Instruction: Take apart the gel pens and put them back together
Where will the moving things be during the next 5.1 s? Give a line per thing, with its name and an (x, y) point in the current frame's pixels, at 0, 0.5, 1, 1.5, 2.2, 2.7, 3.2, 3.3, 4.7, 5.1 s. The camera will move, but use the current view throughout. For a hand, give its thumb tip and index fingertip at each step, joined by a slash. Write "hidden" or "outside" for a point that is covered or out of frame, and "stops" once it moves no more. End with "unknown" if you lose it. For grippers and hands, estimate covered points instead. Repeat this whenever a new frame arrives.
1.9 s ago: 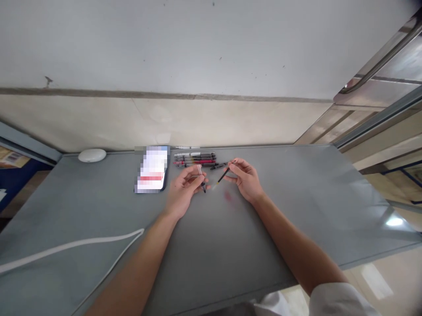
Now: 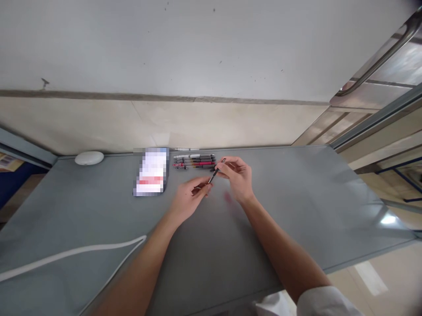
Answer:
clear pen barrel: (206, 188) (202, 185) (198, 182) (197, 181) (198, 186) (199, 185) (196, 176) (197, 175) (203, 176) (204, 177)
black ink refill: (214, 175) (208, 172) (201, 170) (199, 168) (196, 169) (206, 168) (210, 169) (210, 169) hidden hidden
dark gray pen grip section: (217, 168) (217, 168) (214, 168) (221, 168) (224, 171) (223, 169) (230, 158) (231, 158) (221, 164) (221, 166)
left hand: (212, 186)/(214, 181) (206, 182)/(207, 176) (202, 179)/(204, 173) (201, 178)/(203, 173) (200, 179)/(199, 168) (206, 177)/(207, 170) (204, 180)/(209, 172) (205, 180)/(210, 172) (211, 179)/(213, 180) (212, 178)/(213, 178)
right hand: (220, 165)/(223, 163) (221, 168)/(219, 162) (222, 167)/(214, 169) (222, 168)/(213, 166) (227, 169)/(225, 163) (225, 167)/(228, 162) (237, 155)/(242, 154) (237, 155)/(242, 154) (223, 164)/(228, 161) (222, 164)/(228, 163)

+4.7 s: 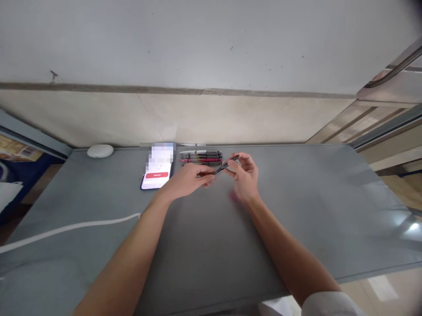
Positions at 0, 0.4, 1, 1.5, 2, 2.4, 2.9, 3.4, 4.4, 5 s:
clear pen barrel: (208, 174) (210, 174) (213, 188) (213, 182) (216, 186) (212, 182) (216, 187) (213, 184) (214, 183) (219, 187)
dark gray pen grip section: (228, 162) (227, 164) (231, 172) (228, 169) (231, 172) (228, 169) (232, 173) (228, 169) (228, 169) (235, 173)
left hand: (216, 177)/(219, 178) (217, 176)/(219, 176) (223, 183)/(223, 196) (223, 181)/(223, 184) (222, 182)/(222, 193) (222, 180)/(223, 183) (222, 184)/(224, 195) (221, 180)/(223, 181) (221, 181)/(225, 178) (224, 184)/(226, 194)
right hand: (230, 162)/(236, 159) (229, 163)/(235, 161) (237, 165)/(239, 164) (233, 162)/(239, 161) (235, 165)/(238, 163) (234, 164)/(238, 162) (234, 168)/(239, 165) (233, 162)/(238, 160) (233, 161)/(239, 159) (239, 167)/(243, 164)

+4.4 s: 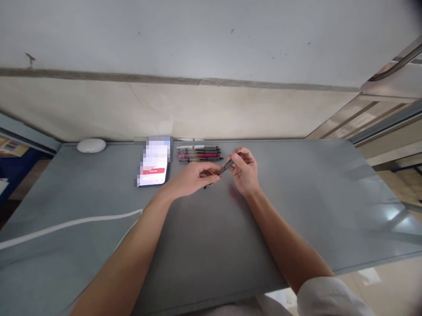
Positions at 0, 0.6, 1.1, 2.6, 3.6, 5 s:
clear pen barrel: (213, 179) (218, 184) (213, 178) (215, 176) (216, 179) (240, 155)
dark gray pen grip section: (228, 165) (235, 169) (229, 162) (230, 163) (231, 163) (217, 163)
left hand: (220, 177)/(224, 174) (223, 181)/(225, 190) (220, 175)/(224, 174) (221, 175)/(225, 175) (221, 177)/(225, 178) (209, 174)/(208, 165)
right hand: (233, 157)/(238, 155) (238, 163)/(243, 160) (235, 156)/(239, 154) (237, 155)/(241, 154) (236, 157)/(240, 154) (259, 150)/(251, 152)

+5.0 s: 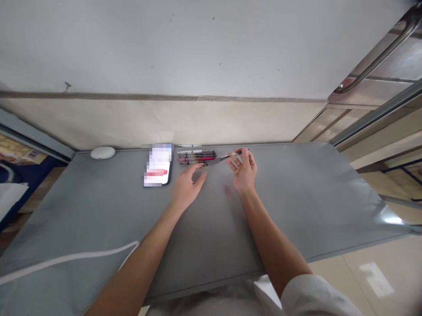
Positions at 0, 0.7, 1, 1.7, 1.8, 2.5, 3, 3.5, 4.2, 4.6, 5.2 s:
clear pen barrel: (231, 155) (241, 164) (239, 164) (238, 164) (238, 164) (239, 164) (237, 163) (237, 164) (235, 166) (238, 166) hidden
dark gray pen grip section: (212, 162) (222, 169) (219, 168) (219, 167) (219, 167) (219, 167) (218, 167) (218, 167) (216, 171) (219, 170) (218, 177)
left hand: (206, 173)/(205, 165) (212, 186)/(210, 170) (212, 186)/(210, 170) (212, 186)/(210, 171) (212, 186)/(210, 171) (211, 186)/(209, 170) (211, 185)/(209, 171) (212, 186)/(209, 171) (210, 179)/(211, 168) (211, 176)/(213, 172) (212, 180)/(216, 175)
right hand: (246, 150)/(240, 153) (256, 159)/(246, 168) (252, 159)/(247, 169) (253, 158)/(246, 167) (253, 158)/(246, 167) (254, 159)/(246, 166) (250, 159)/(245, 167) (250, 159)/(245, 168) (255, 159)/(242, 168) (252, 155)/(244, 156) (228, 179)/(218, 177)

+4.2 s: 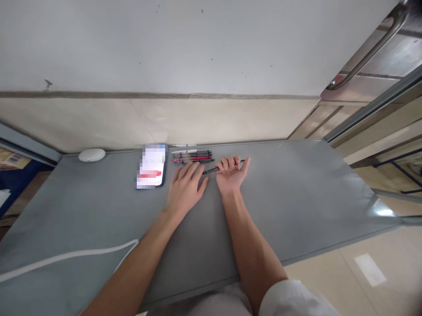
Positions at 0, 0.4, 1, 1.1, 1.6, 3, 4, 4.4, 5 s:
clear pen barrel: (231, 164) (234, 165) hidden hidden hidden (236, 147) stops
dark gray pen grip section: (211, 170) (215, 169) (213, 176) (213, 175) (221, 151) stops
black gel pen: (194, 162) (194, 162) (194, 162) (194, 162) (194, 162) (194, 162) (195, 161) (198, 165) (204, 168)
left hand: (206, 179)/(206, 168) (206, 175)/(209, 172) (208, 180)/(211, 175) (209, 179)/(210, 171) (210, 181)/(208, 168) (208, 184)/(207, 170) (197, 169)/(200, 162) (197, 167)/(200, 162) (203, 169)/(206, 171)
right hand: (250, 157)/(237, 166) (248, 153)/(239, 154) (224, 178)/(214, 176) (226, 176)/(216, 174) (233, 152)/(225, 151) (219, 176)/(213, 169) (215, 182)/(209, 173) (216, 179)/(209, 172) (221, 165)/(220, 162)

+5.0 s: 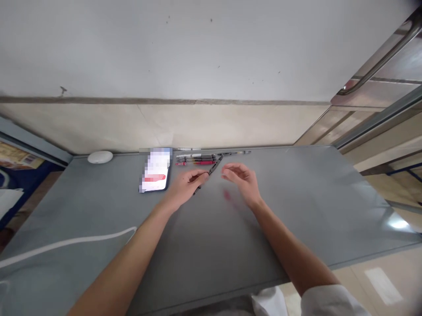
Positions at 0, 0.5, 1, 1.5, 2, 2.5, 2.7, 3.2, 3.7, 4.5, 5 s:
black gel pen: (208, 174) (213, 186) (217, 175) (216, 178) (215, 182) (217, 177) stops
left hand: (207, 175)/(210, 177) (215, 184)/(214, 195) (216, 177)/(217, 185) (217, 182)/(218, 184) (216, 184)/(219, 187) (217, 182)/(218, 183) (217, 182)/(217, 183) (217, 182)/(217, 179) (217, 182)/(218, 184) (217, 183)/(216, 179) (217, 182)/(217, 180)
right hand: (226, 173)/(225, 169) (225, 168)/(226, 167) (228, 160)/(229, 158) (224, 163)/(228, 162) (224, 165)/(226, 164) (226, 163)/(230, 162) stops

